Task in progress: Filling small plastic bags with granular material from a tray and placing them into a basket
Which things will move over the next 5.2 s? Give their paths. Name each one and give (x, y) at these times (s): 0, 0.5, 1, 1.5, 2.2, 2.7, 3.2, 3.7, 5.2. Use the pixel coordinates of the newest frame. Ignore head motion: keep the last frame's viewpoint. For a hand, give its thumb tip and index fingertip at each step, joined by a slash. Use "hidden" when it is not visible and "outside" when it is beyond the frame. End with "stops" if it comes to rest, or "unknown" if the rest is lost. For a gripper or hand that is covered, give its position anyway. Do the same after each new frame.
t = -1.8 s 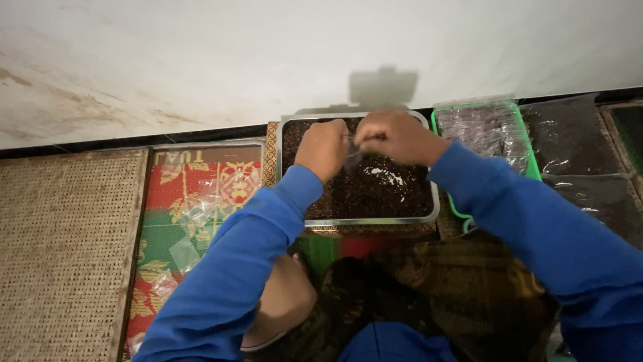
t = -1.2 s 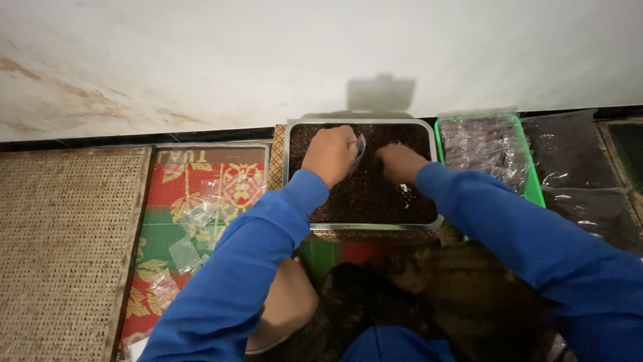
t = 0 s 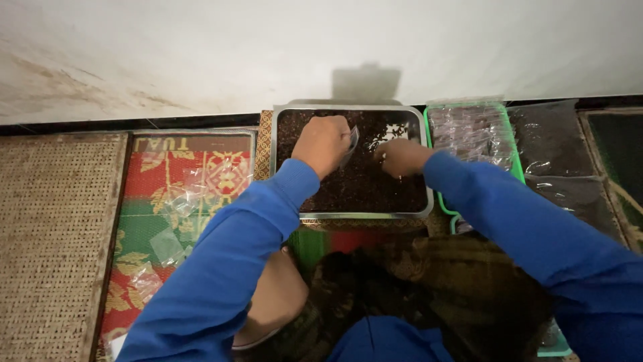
small clear plastic zip bag: (351, 144) (353, 143) (351, 147) (356, 142) (364, 144) (356, 148) (347, 143) (345, 148) (360, 149)
left hand: (341, 134)/(340, 141) (343, 134)/(341, 143) (343, 135)/(344, 141) (348, 138)/(346, 146) (355, 140)/(353, 143) (348, 138)/(349, 139) (337, 130)/(342, 132) (338, 138)/(341, 139) (354, 139)/(356, 139)
right hand: (385, 163)/(380, 161) (365, 191)/(365, 159) (368, 183)/(362, 172) (369, 134)/(367, 126) (372, 136)/(364, 125) (381, 140)/(380, 140) (369, 200)/(359, 170) (374, 152)/(373, 153) (367, 142)/(363, 131)

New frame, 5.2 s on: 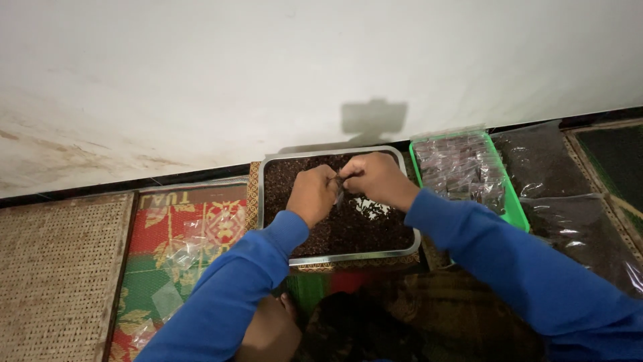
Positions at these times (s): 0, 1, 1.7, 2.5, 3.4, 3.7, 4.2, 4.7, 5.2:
small clear plastic zip bag: (339, 191) (343, 191) (339, 192) (321, 189) (346, 194) (345, 196) (341, 197) (330, 203) (309, 202)
left hand: (332, 182)/(335, 182) (336, 183)/(339, 182) (333, 181)/(337, 178) (313, 181)/(318, 182) (343, 187)/(344, 185) (341, 186)/(341, 184) (337, 185)/(338, 184) (330, 184)/(334, 181) (306, 185)/(309, 184)
right hand: (344, 184)/(339, 175) (357, 182)/(350, 188) (349, 184)/(337, 161) (352, 214)/(359, 216) (353, 183)/(343, 177) (353, 186)/(344, 175) (344, 184)/(337, 174) (338, 191)/(337, 195) (315, 185)/(320, 188)

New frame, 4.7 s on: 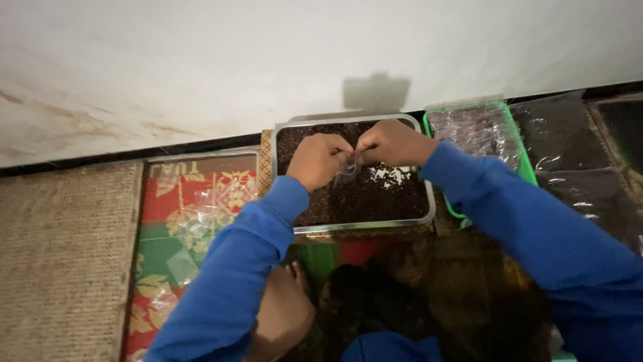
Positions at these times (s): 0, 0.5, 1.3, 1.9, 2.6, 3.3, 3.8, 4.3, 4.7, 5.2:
small clear plastic zip bag: (347, 171) (327, 170) (357, 158) (361, 157) (367, 159) (361, 161) (360, 163) (361, 158) stops
left hand: (348, 152)/(352, 149) (323, 152)/(326, 151) (349, 148)/(352, 144) (355, 151)/(355, 150) (362, 148)/(361, 152) (357, 149)/(354, 149) (357, 145)/(354, 153) (355, 145)/(359, 146) (354, 144)/(359, 142) (353, 144)/(354, 144)
right hand: (356, 159)/(354, 163) (333, 152)/(338, 155) (371, 208)/(369, 176) (375, 160)/(375, 159) (374, 147)/(368, 143) (361, 147)/(356, 141) (361, 148)/(353, 148) (373, 149)/(372, 150) (366, 150)/(365, 150) (365, 147)/(365, 147)

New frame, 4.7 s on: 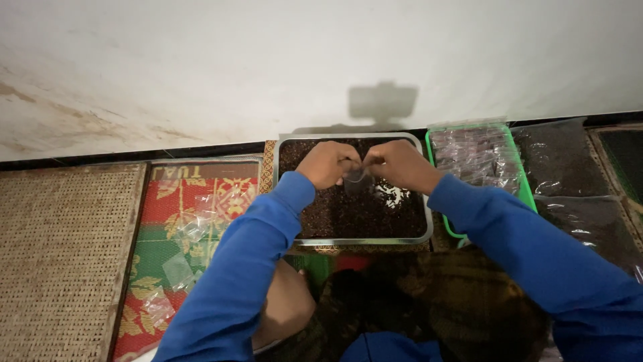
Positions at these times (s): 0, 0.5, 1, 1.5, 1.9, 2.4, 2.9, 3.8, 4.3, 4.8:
left hand: (354, 161)/(359, 160) (353, 161)/(355, 161) (359, 159)/(357, 159) (357, 162)/(359, 163) (353, 160)/(357, 158) (351, 160)/(351, 163) (360, 165)/(360, 167) (354, 166)/(355, 170) stops
right hand: (366, 168)/(365, 168) (365, 165)/(365, 165) (370, 152)/(367, 152) (366, 158)/(361, 157) (363, 215)/(370, 191) (376, 199)/(371, 195) (379, 168)/(373, 158) (368, 163)/(360, 153) stops

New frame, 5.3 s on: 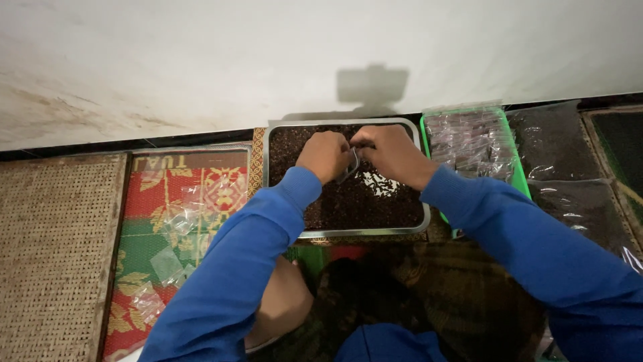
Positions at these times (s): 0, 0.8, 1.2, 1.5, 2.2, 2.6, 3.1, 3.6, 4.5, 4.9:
small clear plastic zip bag: (349, 165) (350, 167) (349, 165) (351, 161) (347, 140) (349, 130) (356, 135) (374, 141) (504, 188) (474, 200)
left hand: (349, 151)/(346, 156) (347, 150)/(343, 155) (349, 150)/(347, 150) (351, 145)/(353, 149) (356, 127)/(356, 128) (361, 134)/(356, 129) (366, 135)/(362, 130) (375, 144)/(379, 144) (344, 147)/(346, 143) (326, 148)/(330, 150)
right hand: (358, 152)/(350, 146) (356, 155)/(343, 147) (359, 153)/(357, 143) (355, 160)/(352, 152) (359, 126)/(355, 124) (360, 115)/(357, 118) (367, 113)/(361, 115) (384, 139)/(376, 137) (515, 185)/(513, 183) (474, 196)/(471, 200)

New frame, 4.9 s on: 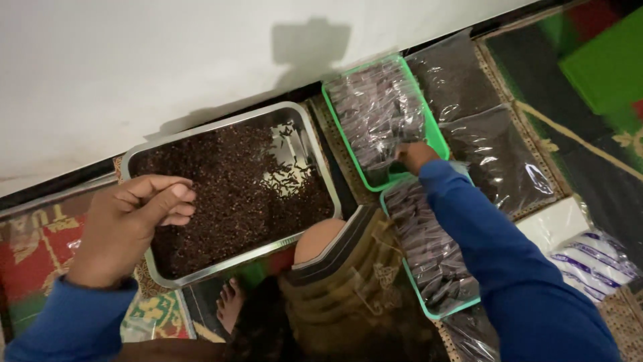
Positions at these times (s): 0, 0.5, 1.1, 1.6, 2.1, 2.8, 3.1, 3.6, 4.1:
small clear plastic zip bag: (399, 161) (395, 164) (383, 155) (385, 156) (379, 150) (382, 160) (380, 159) (377, 157) (376, 154)
left hand: (181, 189)/(192, 186) (191, 189)/(202, 184) (196, 186)/(201, 181) (201, 186)/(205, 177) (208, 184)/(211, 175) (205, 183)/(206, 170) (206, 180)/(209, 168) stops
right hand: (398, 157)/(397, 160) (402, 173)/(410, 167) (392, 155)/(395, 157) (387, 159)/(396, 150) (384, 149)/(387, 145) (392, 162)/(390, 158) (375, 177)/(377, 170) (378, 158)/(381, 152) (379, 155)/(381, 145)

